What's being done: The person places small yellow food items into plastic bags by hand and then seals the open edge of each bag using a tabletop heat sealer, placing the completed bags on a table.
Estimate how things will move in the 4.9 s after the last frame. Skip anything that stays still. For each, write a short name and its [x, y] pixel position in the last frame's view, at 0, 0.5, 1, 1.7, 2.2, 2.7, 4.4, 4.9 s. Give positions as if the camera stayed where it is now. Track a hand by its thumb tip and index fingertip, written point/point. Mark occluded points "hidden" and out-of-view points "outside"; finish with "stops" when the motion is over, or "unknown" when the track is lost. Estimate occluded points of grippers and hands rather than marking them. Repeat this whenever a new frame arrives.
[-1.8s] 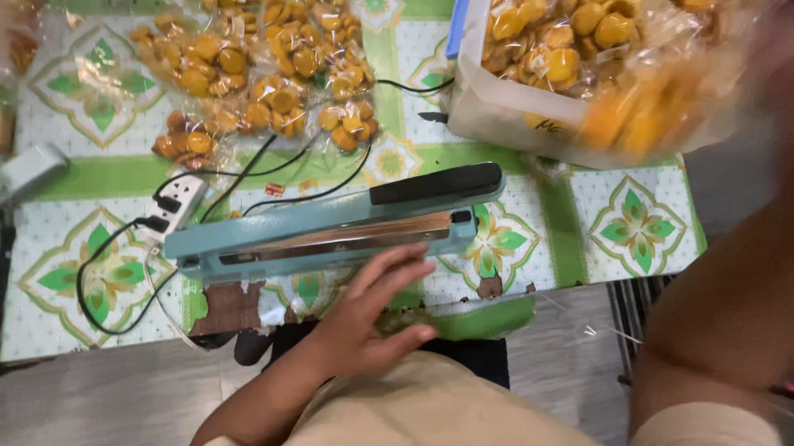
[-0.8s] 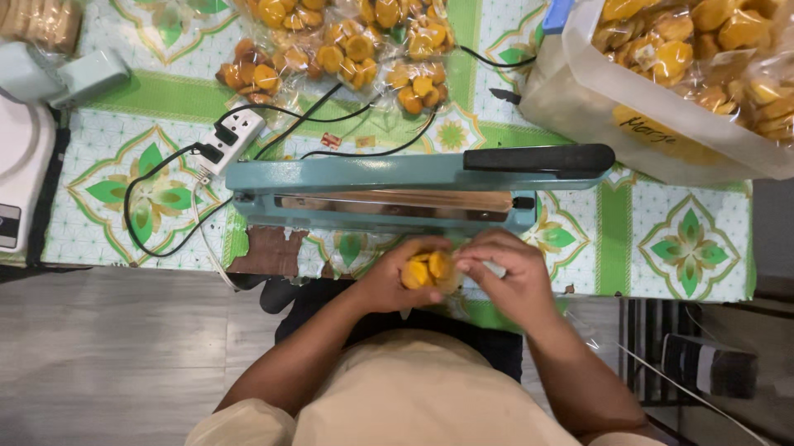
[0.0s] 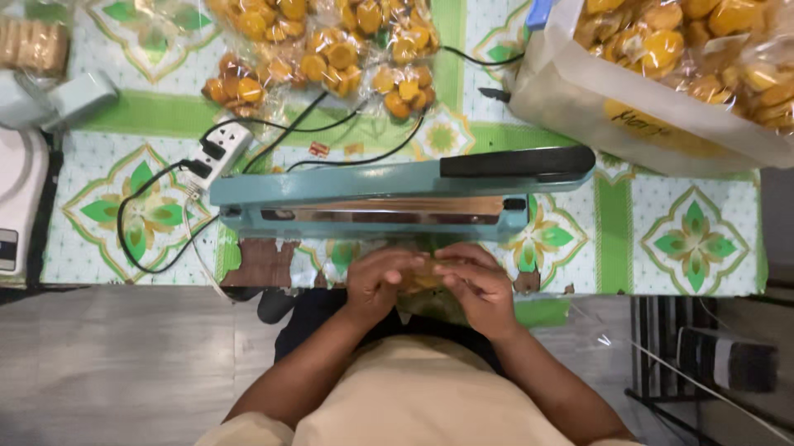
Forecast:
teal heat sealer with black handle: [395, 190] [395, 190] [395, 190] [383, 201] [380, 200] [380, 202] [391, 189] [391, 189]
clear bag of yellow biscuits: [421, 273] [422, 290] [430, 244] [418, 251] [418, 252] [415, 253] [292, 64] [292, 64]
clear bag of yellow biscuits: hidden hidden hidden hidden hidden hidden [691, 5] [459, 252]
left hand: [399, 269]/[417, 258] [362, 275]/[417, 242] [419, 252]/[434, 253] [411, 248]/[424, 247] [411, 250]/[421, 248] [409, 250]/[421, 247] [431, 312]/[434, 254] [484, 275]/[452, 211]
right hand: [442, 273]/[439, 264] [452, 249]/[449, 247] [675, 52]/[621, 70] [433, 209]/[466, 196] [431, 209]/[467, 196] [433, 211]/[471, 198] [780, 24]/[782, 30] [491, 257]/[498, 226]

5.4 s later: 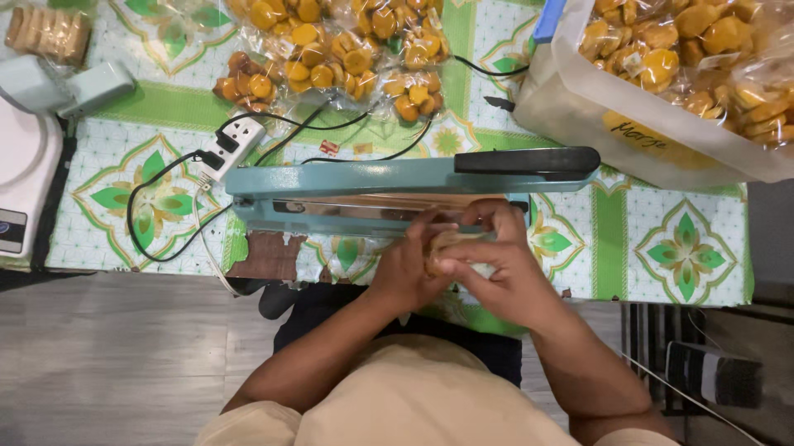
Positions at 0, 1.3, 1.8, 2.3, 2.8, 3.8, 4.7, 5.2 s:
clear bag of yellow biscuits: [443, 251] [424, 272] [436, 245] [432, 245] [428, 247] [428, 244] [360, 98] [360, 98]
left hand: [460, 268]/[431, 211] [384, 254]/[408, 233] [434, 250]/[440, 239] [430, 244]/[438, 245] [429, 266]/[410, 229] [430, 255]/[431, 229] [387, 265]/[358, 195] [376, 262]/[365, 213]
right hand: [442, 278]/[441, 255] [452, 242]/[454, 234] [640, 77]/[605, 93] [440, 179]/[466, 189] [443, 181]/[466, 188] [456, 159]/[469, 155] unknown

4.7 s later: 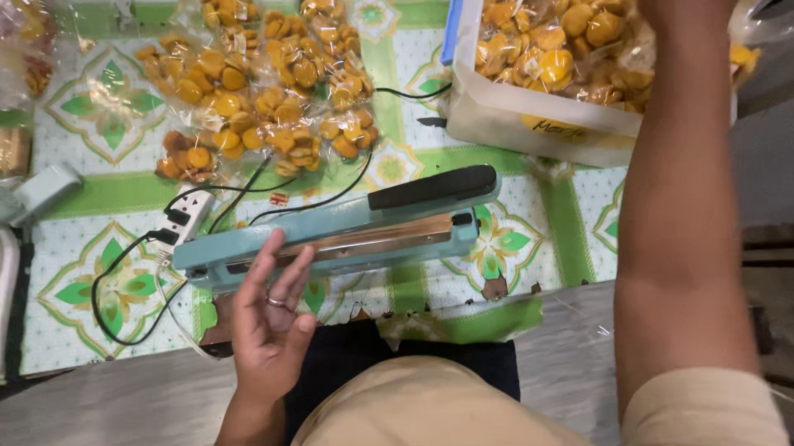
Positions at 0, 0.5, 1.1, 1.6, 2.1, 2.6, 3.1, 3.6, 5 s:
clear bag of yellow biscuits: hidden hidden [539, 193] [411, 292] [415, 291] [403, 285] [400, 303] [402, 270] [392, 279]
left hand: [313, 316]/[269, 257] [310, 313]/[289, 268] [430, 337]/[411, 254] [406, 320]/[397, 270] [380, 287]/[386, 275] [366, 280]/[370, 277] [340, 284]/[355, 277] [384, 283]/[390, 269] [396, 298]/[386, 264]

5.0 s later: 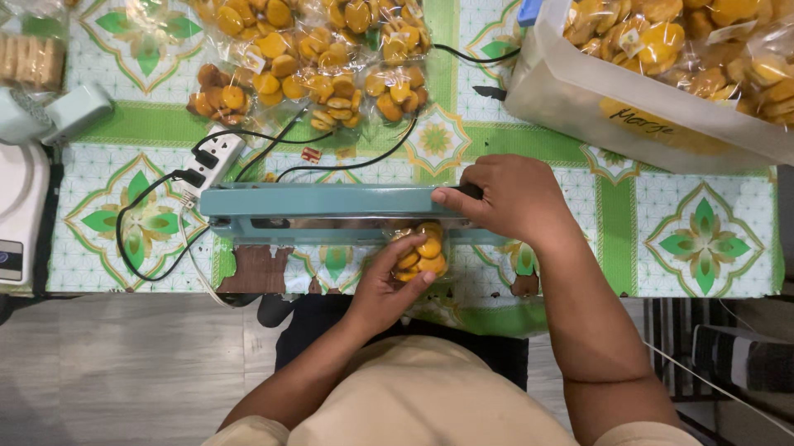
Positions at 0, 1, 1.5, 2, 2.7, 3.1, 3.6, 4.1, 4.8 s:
clear bag of yellow biscuits: [419, 251] [324, 175] [293, 18] stops
clear bag of yellow biscuits: hidden hidden hidden outside [441, 279] [428, 267] [421, 284] [415, 274] [414, 293]
left hand: [430, 277]/[424, 240] [336, 301]/[265, 182] [383, 315]/[368, 251] [441, 315]/[450, 275] [456, 305]/[447, 240] [437, 291]/[418, 231] [436, 306]/[428, 245] [412, 284]/[412, 258] [379, 271]/[403, 253]
right hand: [437, 196]/[476, 200] [675, 114]/[681, 108] outside outside [463, 324]/[461, 266] [438, 329]/[449, 275] [442, 324]/[425, 289] [443, 288]/[447, 285] [435, 257]/[436, 248]

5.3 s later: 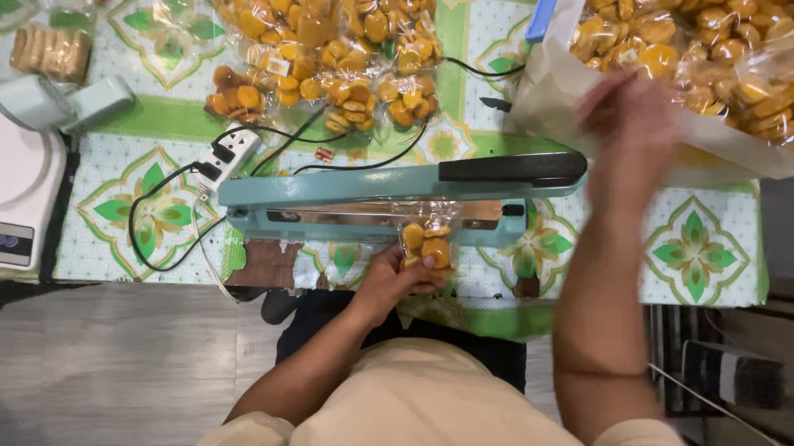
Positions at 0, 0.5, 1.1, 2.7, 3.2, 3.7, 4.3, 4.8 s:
clear bag of yellow biscuits: [427, 245] [422, 247] [422, 252] [306, 61] stops
clear bag of yellow biscuits: hidden hidden hidden hidden hidden outside [445, 276] [428, 268]
left hand: [429, 260]/[434, 252] [425, 252]/[434, 253] [428, 279]/[402, 237] [366, 231]/[291, 150] [336, 251]/[319, 212] [424, 311]/[428, 258] [452, 302]/[453, 249] [437, 293]/[432, 244]
right hand: [581, 88]/[563, 97] [437, 192]/[466, 197] [443, 193]/[468, 198] [781, 49]/[793, 32] unknown

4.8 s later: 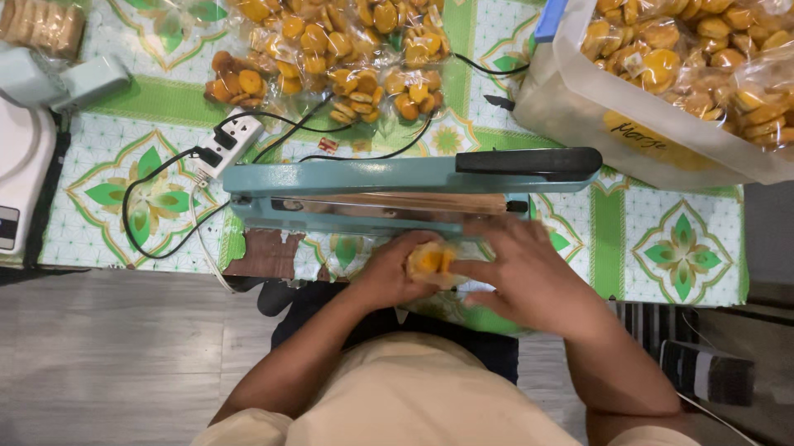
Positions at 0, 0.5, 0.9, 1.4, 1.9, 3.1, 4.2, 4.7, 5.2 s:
teal heat sealer with black handle: [404, 183] [404, 183] [404, 183] [404, 183] [403, 192] [396, 190] [421, 187] stops
clear bag of yellow biscuits: [433, 261] [429, 262] [431, 263] [436, 245] [431, 245] [430, 246] [423, 269] [288, 17] [288, 17]
left hand: [440, 287]/[435, 238] [417, 247]/[424, 245] [410, 251]/[409, 248] [437, 252]/[439, 242] [431, 243]/[438, 245] [432, 246]/[436, 242] [409, 273]/[423, 239] [387, 259]/[382, 207] [474, 309]/[490, 235]
right hand: [466, 293]/[458, 271] [465, 281]/[471, 269] [452, 255]/[456, 244] [477, 183]/[489, 165] [475, 183]/[501, 192] [473, 183]/[490, 188] [669, 102]/[675, 77] unknown

